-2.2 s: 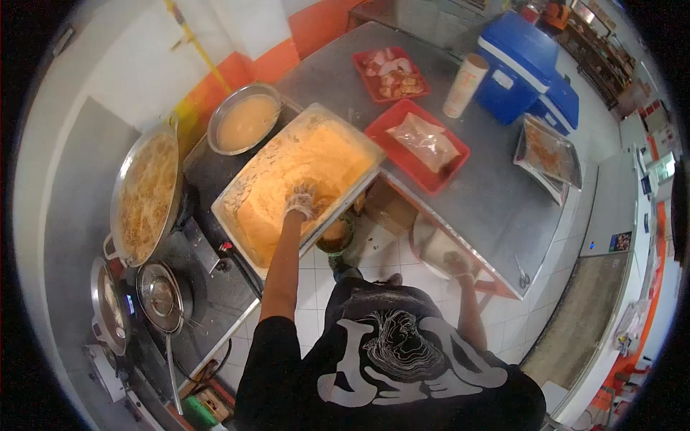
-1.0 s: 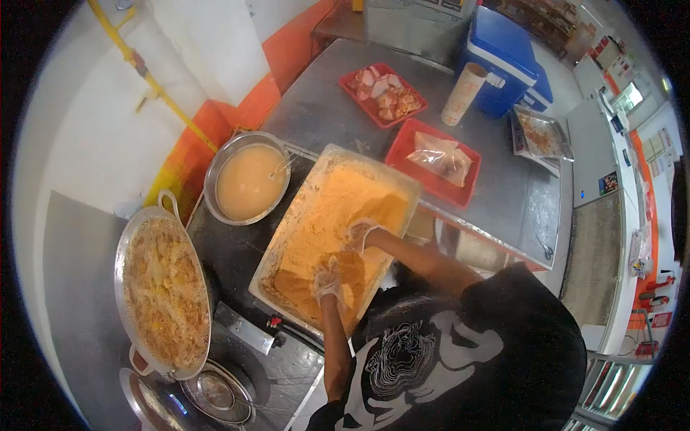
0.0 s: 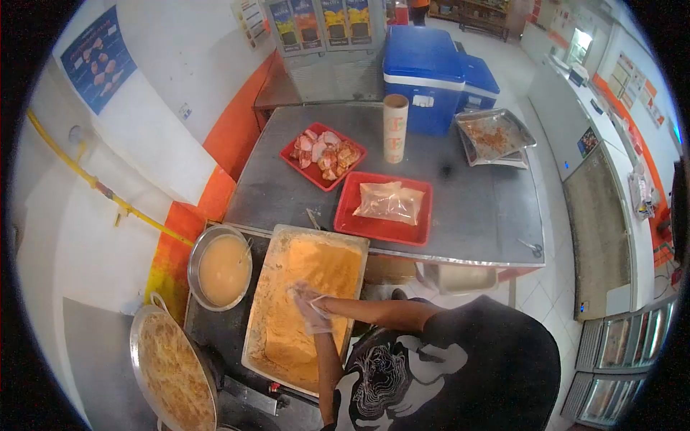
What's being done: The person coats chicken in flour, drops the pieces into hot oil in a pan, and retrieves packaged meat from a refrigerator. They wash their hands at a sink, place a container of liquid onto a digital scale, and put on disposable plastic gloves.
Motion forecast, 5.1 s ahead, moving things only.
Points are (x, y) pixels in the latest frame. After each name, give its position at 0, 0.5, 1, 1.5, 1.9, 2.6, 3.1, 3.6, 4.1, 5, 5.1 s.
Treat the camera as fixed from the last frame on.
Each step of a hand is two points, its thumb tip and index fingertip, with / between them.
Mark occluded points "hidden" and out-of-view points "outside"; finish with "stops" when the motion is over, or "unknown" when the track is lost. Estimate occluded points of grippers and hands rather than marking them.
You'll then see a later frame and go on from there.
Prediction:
metal tub of orange flour: (305, 307) (305, 307) (305, 307) (305, 307) (305, 307) (305, 307) (305, 307) (305, 307) (305, 307) (313, 298) (312, 290)
red plastic tray: (384, 209) (384, 209) (384, 209) (384, 209) (384, 209) (384, 209) (384, 209) (384, 209) (384, 209) (432, 220) (448, 223)
left hand: (292, 298)/(293, 289) (297, 297)/(300, 290) (326, 304)/(312, 296) (315, 292)/(308, 292) (304, 292)/(300, 294) (291, 307)/(290, 306) (290, 317)/(289, 315) (309, 331)/(300, 326) (298, 338)/(286, 332) (320, 369)/(302, 367) (329, 357)/(313, 356)
right hand: (296, 312)/(296, 308) (294, 317)/(295, 318) (307, 272)/(306, 267) (291, 294)/(293, 290) (290, 306)/(288, 292) (298, 340)/(276, 313) (296, 315)/(279, 304) (299, 302)/(284, 293) (321, 299)/(313, 283) (476, 233)/(478, 231) (491, 235)/(492, 233)

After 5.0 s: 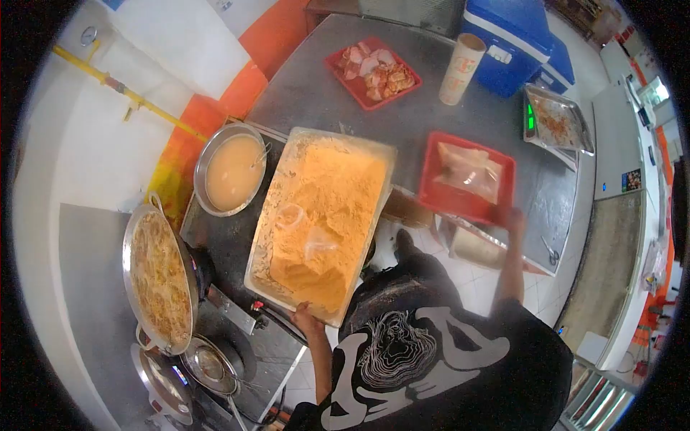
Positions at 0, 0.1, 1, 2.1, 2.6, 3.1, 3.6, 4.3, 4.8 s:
metal tub of orange flour: (321, 221) (322, 213) (320, 121) (329, 96) stops
red plastic tray: (468, 178) (482, 187) (506, 187) hidden hidden hidden (517, 144) stops
small wire skimmer: (211, 365) (211, 365) (211, 365) (208, 364) (139, 368) (163, 379) (163, 376) (163, 403) (147, 390)
left hand: (308, 303)/(290, 295) (321, 292)/(304, 286) (403, 140)/(395, 143) outside outside outside outside outside outside
right hand: (507, 211)/(510, 209) (520, 220)/(522, 218) (530, 231)/(530, 232) (242, 390)/(249, 388) (168, 388)/(162, 385) (165, 396)/(165, 393) (169, 396)/(166, 391) (189, 430)/(184, 427) (176, 421)/(167, 417)

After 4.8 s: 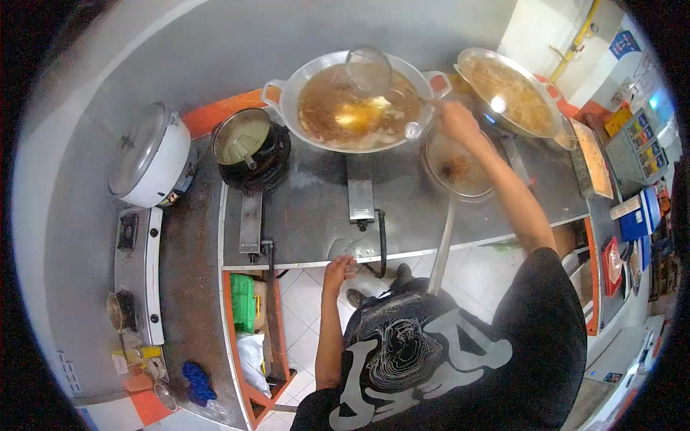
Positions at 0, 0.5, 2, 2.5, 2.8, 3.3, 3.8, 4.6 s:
small wire skimmer: (369, 70) (504, 125) hidden hidden hidden hidden hidden hidden
left hand: (347, 256)/(352, 258) (362, 227)/(364, 228) (442, 373)/(441, 371) outside outside outside outside unknown
right hand: (438, 119)/(430, 102) (515, 214)/(517, 203) outside outside outside unknown

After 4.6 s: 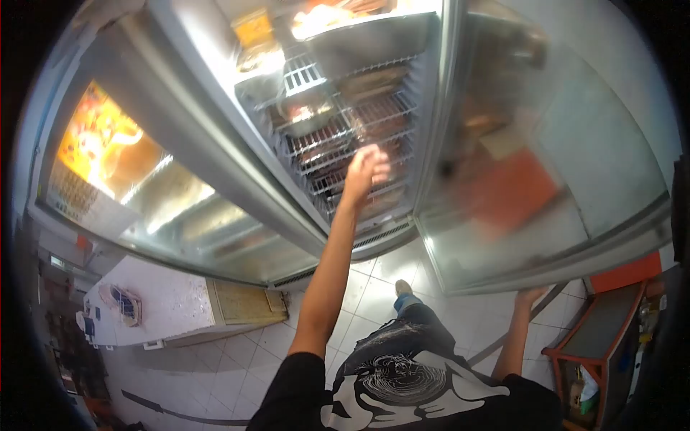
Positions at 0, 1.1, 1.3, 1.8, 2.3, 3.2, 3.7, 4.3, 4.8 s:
red plastic tray: outside outside outside outside outside outside (202, 420) (153, 354) (167, 381)
clear plastic bag: outside outside outside outside outside outside outside (148, 353) (160, 375)
glass refrigerator door: (544, 162) (535, 162) (539, 152) (456, 155) (355, 84) hidden hidden hidden hidden
plastic-wrapped pack of meat: (372, 86) (386, 86) (384, 95) (280, 353) (256, 361) (246, 364) (240, 405) (210, 405) (189, 413)
left hand: (377, 156)/(376, 150) (350, 107)/(358, 102) (347, 119)/(358, 113) (285, 372)/(283, 361) (298, 369)/(290, 370) (279, 348)/(280, 359) (269, 387)/(276, 395) (229, 393)/(229, 396) (215, 385)/(218, 389)
right hand: (546, 273)/(542, 259) (556, 273)/(548, 255) (553, 272)/(546, 255) (451, 272)/(451, 257) (300, 100)/(307, 96) (199, 365)/(200, 366) (193, 390)/(192, 387) (140, 318)/(141, 322) (147, 342)/(148, 347)

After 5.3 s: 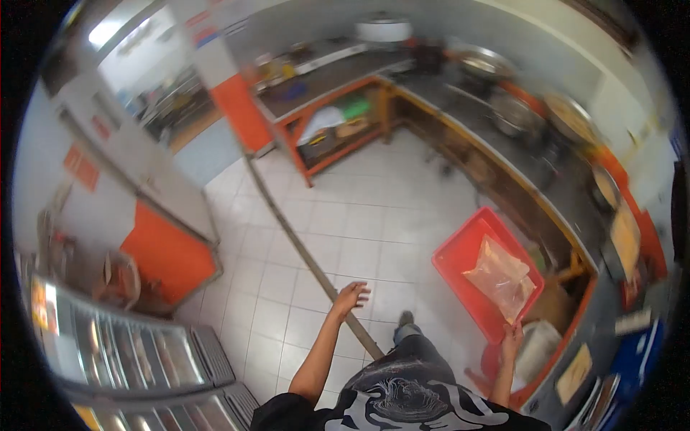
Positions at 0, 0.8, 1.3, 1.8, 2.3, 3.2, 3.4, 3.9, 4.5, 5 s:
red plastic tray: (488, 275) (254, 136) (210, 125) (184, 124) (171, 120) (138, 141) (137, 143) (137, 121) (156, 96) (166, 94)
clear plastic bag: (500, 278) (247, 121) (201, 111) (172, 104) (155, 105) (115, 148) (109, 165) (113, 159) hidden hidden
left hand: (362, 286)/(366, 284) (261, 306)/(261, 309) (186, 130)/(185, 129) (180, 122)/(180, 126) (162, 119)/(161, 122) (121, 165)/(121, 167) (115, 179)/(118, 182) (129, 147)/(129, 150) (139, 135)/(140, 138) (138, 104)/(139, 104)
right hand: (508, 325)/(518, 314) (281, 139)/(282, 136) (228, 122)/(229, 120) (198, 114)/(199, 113) (180, 109)/(180, 108) (143, 127)/(143, 128) (139, 130)/(139, 131) (140, 114)/(140, 113) (153, 95)/(155, 94) (162, 95)/(163, 95)

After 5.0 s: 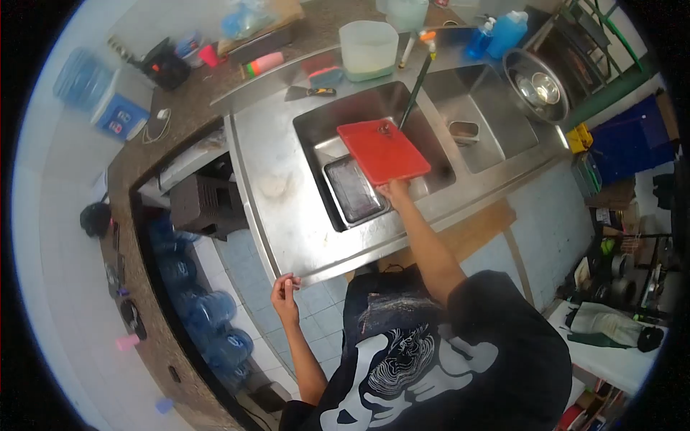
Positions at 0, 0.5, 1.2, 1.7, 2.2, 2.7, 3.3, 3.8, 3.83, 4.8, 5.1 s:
red plastic tray: (383, 151) (377, 136) stops
left hand: (288, 280)/(292, 276) (382, 177)/(382, 176) (388, 136)/(390, 134) (386, 145)/(382, 145) (402, 161)/(390, 149) (404, 158)/(392, 146) (387, 142)/(383, 141) (387, 151)/(386, 156) (386, 152)/(384, 156) (384, 160)/(381, 157) (386, 151)/(387, 153)
right hand: (388, 178)/(389, 176) (421, 34)/(441, 34) (414, 86)/(411, 85) (379, 137)/(375, 142) (384, 151)/(385, 154) (385, 143)/(385, 146) (386, 131)/(381, 132) (395, 144)/(391, 140) (395, 141)/(391, 137) (390, 146)/(386, 145) (392, 150)/(388, 148)

